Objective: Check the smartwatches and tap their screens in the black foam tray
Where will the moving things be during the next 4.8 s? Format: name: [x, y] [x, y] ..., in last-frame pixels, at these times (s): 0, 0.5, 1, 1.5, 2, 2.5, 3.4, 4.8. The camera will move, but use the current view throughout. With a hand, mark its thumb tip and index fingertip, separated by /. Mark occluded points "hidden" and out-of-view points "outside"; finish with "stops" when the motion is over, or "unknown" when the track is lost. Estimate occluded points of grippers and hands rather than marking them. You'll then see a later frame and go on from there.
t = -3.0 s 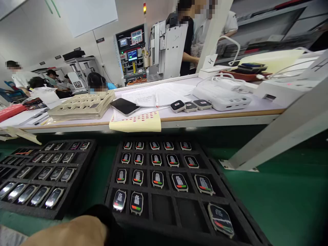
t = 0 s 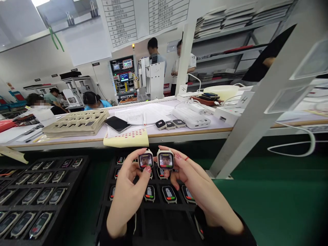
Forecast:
silver smartwatch without strap: [146, 161] [145, 162] [145, 161] [146, 162] [144, 165] [143, 174] [157, 212] [160, 205]
silver smartwatch without strap: [166, 160] [164, 160] [163, 160] [164, 160] [163, 163] [171, 168] [174, 212] [186, 204]
silver smartwatch without strap: [199, 226] [199, 226] [199, 226] [199, 226] [199, 226] [199, 226] hidden [207, 226]
left hand: [148, 166]/[143, 150] [148, 166]/[143, 151] [150, 166]/[144, 151] [150, 165]/[145, 152] [148, 163]/[144, 156] [150, 185]/[143, 163] [157, 223]/[159, 201] [98, 212]/[98, 205]
right hand: [173, 152]/[159, 147] [168, 156]/[159, 149] [162, 165]/[157, 150] [162, 165]/[158, 150] [163, 161]/[156, 152] [170, 182]/[165, 155] [179, 222]/[168, 197] outside/[203, 222]

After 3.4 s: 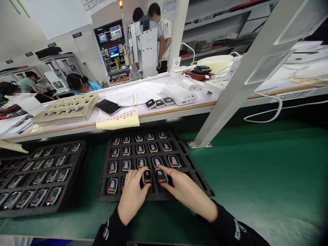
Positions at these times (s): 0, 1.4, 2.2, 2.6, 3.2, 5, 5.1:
silver smartwatch without strap: [161, 176] [170, 169] stops
silver smartwatch without strap: hidden [183, 181] [184, 181] [183, 181] [183, 181] [186, 169] [186, 169]
left hand: [147, 184]/[148, 169] [99, 183]/[99, 179] [99, 185]/[100, 181] [99, 184]/[101, 181] [97, 185]/[100, 180] [97, 189]/[102, 184] [97, 189]/[102, 184]
right hand: [164, 181]/[156, 165] [184, 193]/[182, 179] [187, 185]/[183, 176] [185, 173]/[186, 181] [182, 173]/[180, 178] [133, 180]/[129, 183] unknown

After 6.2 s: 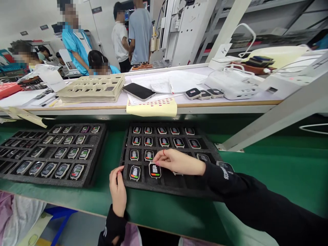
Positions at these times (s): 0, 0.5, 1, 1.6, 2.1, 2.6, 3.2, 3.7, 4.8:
left hand: [119, 172]/[123, 168] [119, 172]/[123, 168] [119, 172]/[123, 169] [130, 179]/[133, 172] [129, 174]/[131, 167] [139, 168]/[137, 155] [135, 168]/[130, 155] [128, 171]/[127, 161] [127, 170]/[127, 162]
right hand: [155, 162]/[154, 164] [155, 166]/[151, 171] [163, 166]/[156, 165] [168, 189]/[159, 182] [166, 191]/[158, 187] [165, 190]/[158, 188] [153, 169]/[151, 154] [177, 166]/[173, 149] [191, 175]/[187, 158]

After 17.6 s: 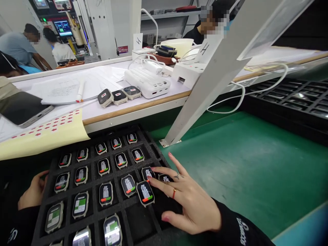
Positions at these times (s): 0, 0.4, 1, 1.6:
right hand: [159, 210]/[147, 176] [159, 208]/[147, 177] [163, 190]/[144, 187] [173, 183]/[150, 172]

